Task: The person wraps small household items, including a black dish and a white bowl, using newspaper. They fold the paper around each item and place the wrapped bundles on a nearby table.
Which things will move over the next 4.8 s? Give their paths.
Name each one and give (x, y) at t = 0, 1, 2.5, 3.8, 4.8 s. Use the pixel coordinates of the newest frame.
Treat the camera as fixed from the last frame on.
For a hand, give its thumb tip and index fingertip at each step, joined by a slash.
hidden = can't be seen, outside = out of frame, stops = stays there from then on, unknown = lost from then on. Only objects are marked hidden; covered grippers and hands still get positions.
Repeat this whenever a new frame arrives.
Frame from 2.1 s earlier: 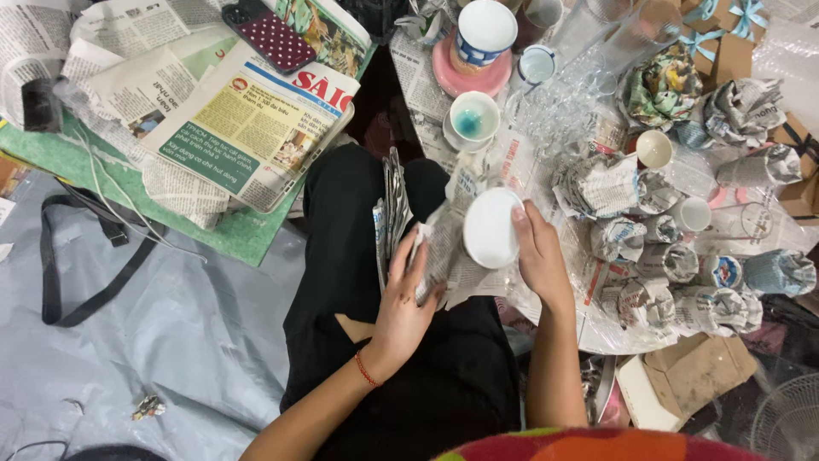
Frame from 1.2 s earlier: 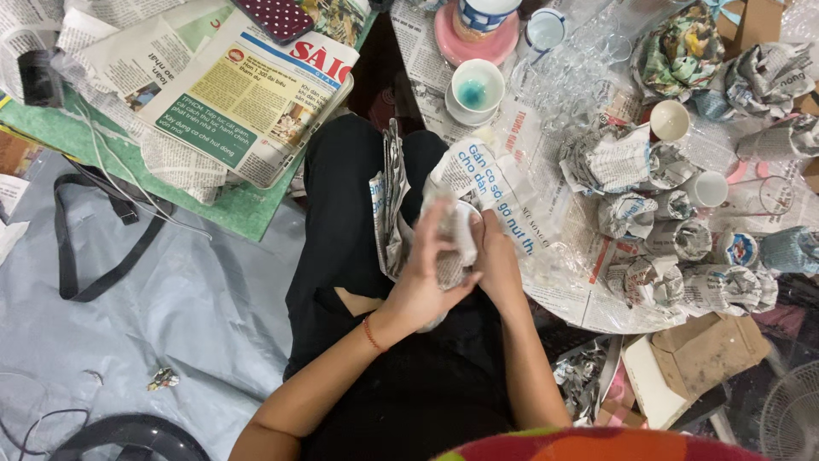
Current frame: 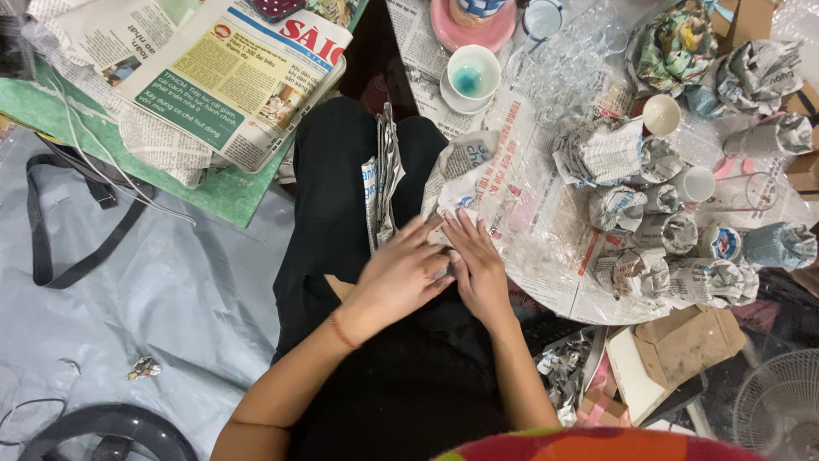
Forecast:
newspaper sheet with blue headline: (461, 199) (451, 212) (448, 219) (480, 224) (546, 217)
left hand: (446, 280)/(443, 258) (403, 247)/(441, 225) (434, 243)/(436, 226) (467, 216)/(447, 192) (557, 231)/(555, 207)
right hand: (446, 252)/(445, 222) (441, 284)/(441, 215) (448, 225)/(448, 207) (482, 250)/(491, 254) (565, 241)/(579, 231)

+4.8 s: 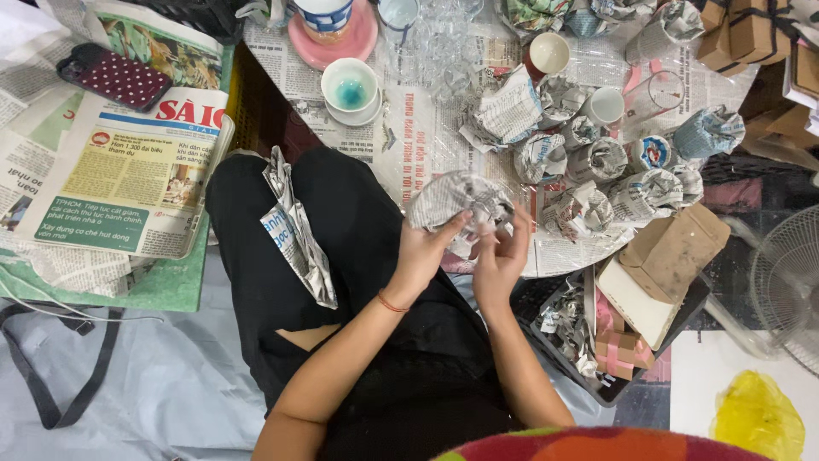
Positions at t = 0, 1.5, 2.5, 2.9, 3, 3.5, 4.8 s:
newspaper sheet with blue headline: (458, 209) (482, 216) (530, 111) (529, 98) (527, 100) (522, 102) (472, 122)
left hand: (469, 221)/(462, 197) (470, 213)/(464, 201) (526, 109)/(515, 110) (509, 101)/(501, 70) (500, 114)/(505, 68) (489, 118)/(499, 71) (281, 246)/(263, 232)
right hand: (485, 224)/(497, 209) (528, 205)/(509, 211) (560, 104)/(550, 136) (553, 86)/(551, 114) (546, 90)/(548, 110) (541, 84)/(546, 117) (346, 246)/(347, 241)

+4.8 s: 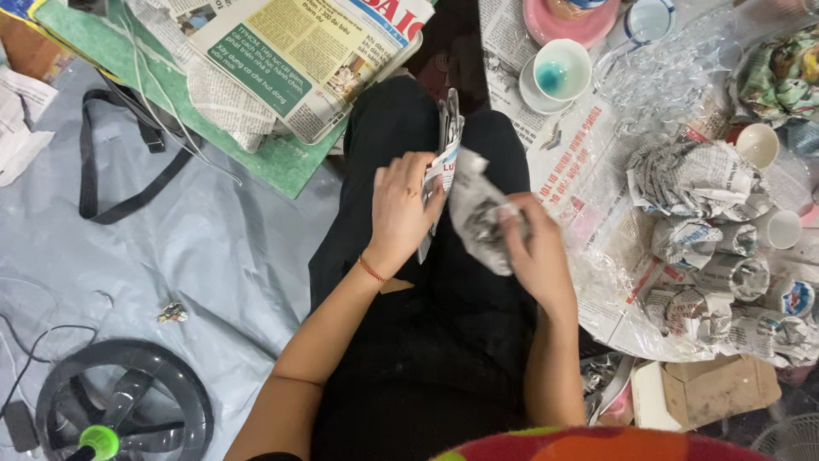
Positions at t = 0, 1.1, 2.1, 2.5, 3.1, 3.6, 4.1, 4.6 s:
newspaper sheet with red lettering and photo: (481, 213) (541, 189) (476, 177) (471, 176) (474, 174) (469, 168) (470, 166) (468, 176)
white bowl with turquoise center: (561, 70) (561, 70) (561, 70) (551, 71) (585, 135) stops
small white saucer: (544, 93) (544, 93) (544, 93) (544, 93) (544, 93) (544, 93) (562, 101) (612, 140)
left hand: (440, 182)/(434, 161) (518, 225)/(488, 145) (440, 169)/(434, 163) (441, 171)/(434, 153) (442, 170)/(436, 152) (439, 169)/(436, 153) (434, 165)/(431, 146) (425, 174)/(425, 157)
right hand: (508, 216)/(509, 212) (548, 228)/(564, 213) (537, 186)/(534, 158) (529, 122)/(524, 101) (555, 175)/(552, 158) (545, 113)/(545, 98) (545, 101)/(549, 94) (569, 170)/(591, 167)

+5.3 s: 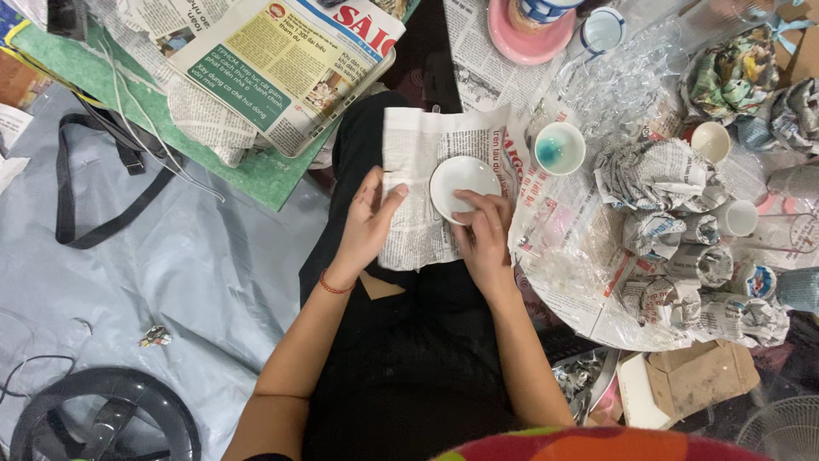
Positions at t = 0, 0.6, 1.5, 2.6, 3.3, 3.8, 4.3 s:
newspaper sheet with red lettering and photo: (442, 186) (490, 186) (460, 189) (446, 184) (450, 175) (468, 189) (502, 230)
small white saucer: (463, 188) (476, 204) hidden hidden hidden hidden hidden
left hand: (405, 191)/(404, 186) (479, 255)/(469, 197) (446, 250)/(455, 231) (438, 240)/(440, 230) (438, 207)/(419, 157) (449, 213)/(420, 150) (474, 264)/(487, 224)
right hand: (454, 224)/(462, 220) (498, 236)/(555, 217) (453, 241)/(459, 201) (454, 257)/(456, 226) (454, 214)/(466, 190) (463, 218)/(475, 193) (494, 253)/(506, 229)

